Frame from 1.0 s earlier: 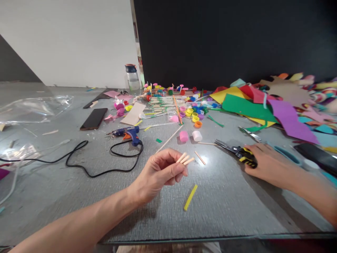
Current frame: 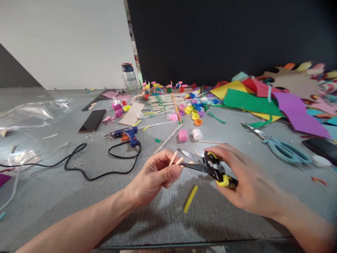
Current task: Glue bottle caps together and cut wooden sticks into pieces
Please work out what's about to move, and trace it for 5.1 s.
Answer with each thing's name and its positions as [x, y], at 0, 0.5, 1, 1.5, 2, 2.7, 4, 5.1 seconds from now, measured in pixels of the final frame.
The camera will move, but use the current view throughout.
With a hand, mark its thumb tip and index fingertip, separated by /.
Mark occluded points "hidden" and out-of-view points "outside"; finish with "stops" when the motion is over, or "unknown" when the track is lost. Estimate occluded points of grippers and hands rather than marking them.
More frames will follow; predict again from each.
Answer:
black and yellow snips: [214, 167] [214, 168] [214, 169] [215, 171] [217, 170] [214, 170] [213, 168] [231, 139]
bunch of short wooden sticks: [177, 161] [178, 162] [177, 161] [177, 163] [181, 163] [173, 158] [175, 157] [178, 154]
left hand: [182, 168]/[175, 171] [185, 167]/[176, 172] [183, 167]/[177, 172] [183, 169]/[176, 175] [185, 168]/[177, 179] [182, 167]/[178, 168] [183, 162]/[177, 168] [183, 160]/[187, 161]
right hand: [216, 175]/[206, 153] [218, 173]/[208, 157] [216, 177]/[208, 157] [217, 182]/[207, 158] [220, 176]/[210, 159] [215, 178]/[206, 158] [215, 172]/[208, 161] [224, 141]/[238, 140]

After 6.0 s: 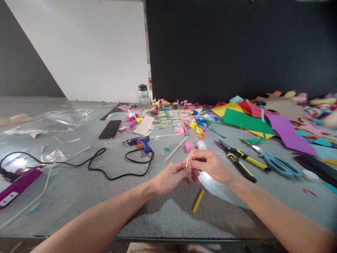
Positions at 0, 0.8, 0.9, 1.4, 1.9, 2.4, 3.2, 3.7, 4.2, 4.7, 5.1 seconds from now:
bunch of short wooden sticks: [188, 164] [186, 165] [187, 164] [186, 165] [185, 165] [185, 164] [184, 159] [187, 161] [190, 164] [188, 166] [189, 166]
left hand: [196, 168]/[198, 179] [186, 170]/[185, 176] [187, 169]/[186, 175] [186, 169]/[185, 175] [187, 168]/[183, 175] [187, 169]/[185, 176] [182, 153]/[181, 157] [188, 157]/[184, 163] [186, 163]/[185, 168] [186, 166]/[185, 171] [185, 166]/[185, 170]
right hand: [187, 163]/[190, 171] [187, 166]/[189, 170] [187, 166]/[189, 170] [187, 167]/[189, 172] [187, 166]/[188, 171] [186, 164]/[189, 170] [185, 164]/[187, 172] [189, 162]/[197, 173] [202, 147]/[200, 145] [204, 144]/[199, 140] [196, 147]/[192, 137]

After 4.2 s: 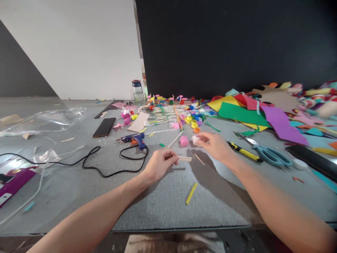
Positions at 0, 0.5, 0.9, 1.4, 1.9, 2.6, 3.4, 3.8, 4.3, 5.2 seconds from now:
thin short wooden stick: [200, 160] [200, 160] [200, 160] [200, 160] [200, 155] [189, 159] [187, 157] [186, 159] [186, 160] [202, 154]
left hand: [179, 158]/[178, 163] [179, 161]/[178, 166] [179, 161]/[178, 165] [178, 161]/[178, 166] [178, 157]/[179, 161] [186, 159]/[188, 162] [179, 158]/[180, 157] [178, 161]/[179, 161] [181, 161]/[182, 161] [175, 152]/[176, 156]
right hand: [195, 142]/[194, 140] [198, 139]/[194, 135] [190, 142]/[187, 132] [181, 141]/[176, 134] [204, 156]/[206, 160] [188, 163]/[194, 171] [187, 158]/[190, 164] [189, 157]/[189, 162] [187, 157]/[186, 160] [229, 154]/[239, 156]

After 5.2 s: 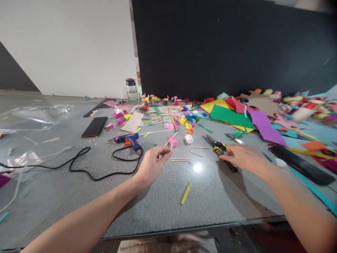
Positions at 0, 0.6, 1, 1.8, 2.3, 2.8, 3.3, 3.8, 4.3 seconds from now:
black and yellow snips: [220, 148] [213, 137] [211, 140] stops
short wooden stick: [171, 147] [166, 143] [164, 144] [176, 156] [175, 161] [176, 165] [148, 134] [156, 141] [167, 151]
blue hot glue gun: [130, 140] [130, 140] [130, 140] [130, 140] [128, 138] [159, 118] [200, 123] [205, 128] [195, 134]
yellow straw piece: [186, 193] [186, 193] [182, 191] [145, 137] stops
left hand: [171, 153]/[172, 157] [167, 148]/[168, 152] [166, 147]/[166, 150] [177, 160]/[177, 160] [176, 166]/[177, 165] [177, 168]/[177, 167] [149, 133]/[150, 134] [156, 135]/[156, 135] [169, 144]/[162, 139]
right hand: [220, 154]/[229, 156] [214, 140]/[215, 142] [189, 191]/[191, 196] [146, 135]/[148, 132] [128, 144]/[131, 144] [157, 129]/[162, 134] [200, 139]/[195, 139] [206, 147]/[200, 139] [185, 153]/[186, 149]

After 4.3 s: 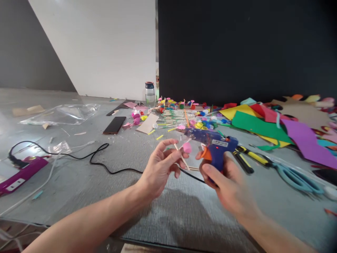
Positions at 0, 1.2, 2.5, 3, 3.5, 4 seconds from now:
short wooden stick: [182, 157] [192, 161] [171, 140] [169, 140] [171, 143] [172, 143]
blue hot glue gun: [215, 142] [214, 142] [223, 142] [224, 157] [224, 162] [224, 163]
left hand: [184, 150]/[177, 144] [188, 157]/[200, 159] [170, 156]/[170, 130] [166, 158]/[171, 131] [164, 163]/[172, 131] [166, 164]/[173, 132]
right hand: [202, 162]/[203, 157] [199, 157]/[202, 156] [214, 155]/[209, 154] [228, 165]/[208, 171] [228, 169]/[206, 178] [230, 172]/[207, 179]

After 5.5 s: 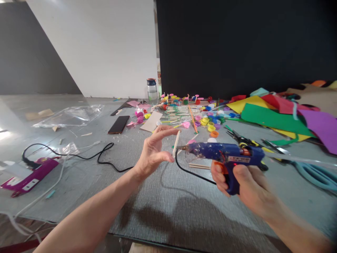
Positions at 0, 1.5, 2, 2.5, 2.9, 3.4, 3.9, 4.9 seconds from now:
short wooden stick: [176, 144] [195, 137] [197, 140] stops
blue hot glue gun: [231, 155] [246, 151] [246, 151] [246, 150] [246, 150] [247, 150] [247, 149] [250, 151]
left hand: [170, 165]/[178, 132] [189, 150]/[199, 129] [190, 153]/[200, 131] [188, 151]/[199, 131] [189, 152]/[199, 132] [188, 151]/[199, 133] [188, 152]/[199, 133] [183, 152]/[199, 133]
right hand: [232, 164]/[217, 177] [249, 157]/[230, 170] [247, 156]/[232, 172] [245, 156]/[232, 170] [243, 156]/[232, 171] [244, 158]/[230, 165] [242, 155]/[230, 165] [244, 162]/[232, 167]

